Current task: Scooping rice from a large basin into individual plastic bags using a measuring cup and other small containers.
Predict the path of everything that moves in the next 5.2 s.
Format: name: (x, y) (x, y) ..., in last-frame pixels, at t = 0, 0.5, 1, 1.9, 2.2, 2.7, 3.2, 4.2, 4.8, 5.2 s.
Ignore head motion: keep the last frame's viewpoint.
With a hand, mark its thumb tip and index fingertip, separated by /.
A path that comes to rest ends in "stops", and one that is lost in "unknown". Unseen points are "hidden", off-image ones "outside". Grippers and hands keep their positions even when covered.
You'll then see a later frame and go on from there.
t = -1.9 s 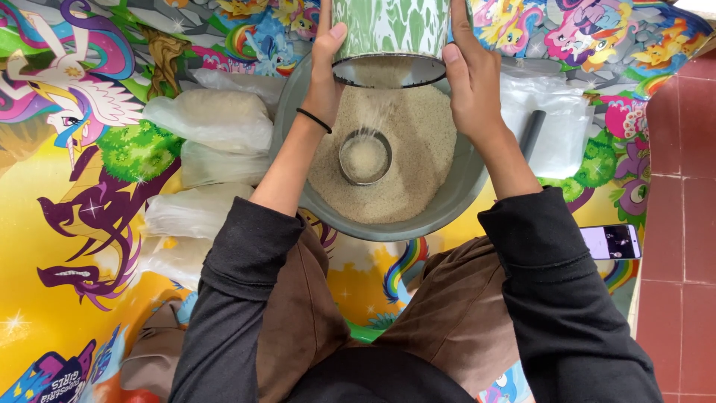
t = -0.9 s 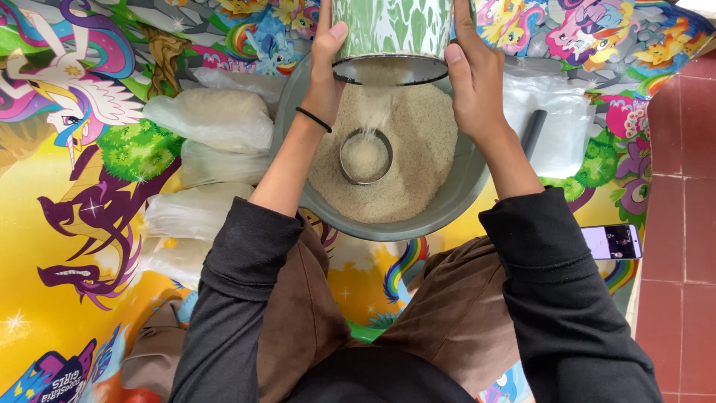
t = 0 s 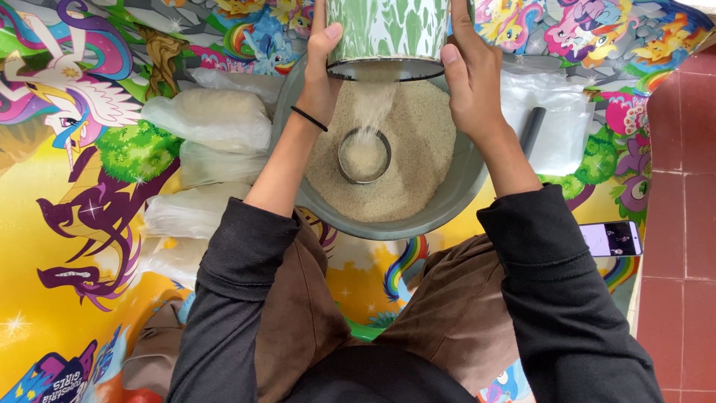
green and white marbled enamel mug: (387, 29) (385, 30) (383, 33) (382, 50) (372, 60) (362, 71) (363, 82) (403, 91) (409, 107) (424, 148)
left hand: (333, 35)/outside (331, 34)/outside (328, 27)/outside (333, 29)/outside (319, 26)/(337, 2) (319, 29)/(339, 27) (334, 46)/(342, 47) (289, 81)/(289, 77) (294, 92)/(293, 86) (295, 116)/(291, 105)
right hand: (446, 48)/outside (444, 48)/outside (440, 53)/outside (424, 77)/(446, 5) (408, 86)/(433, 11) (390, 92)/(402, 28) (397, 129)/(399, 51) (425, 113)/(397, 100) (422, 128)/(395, 112) (427, 171)/(403, 149)

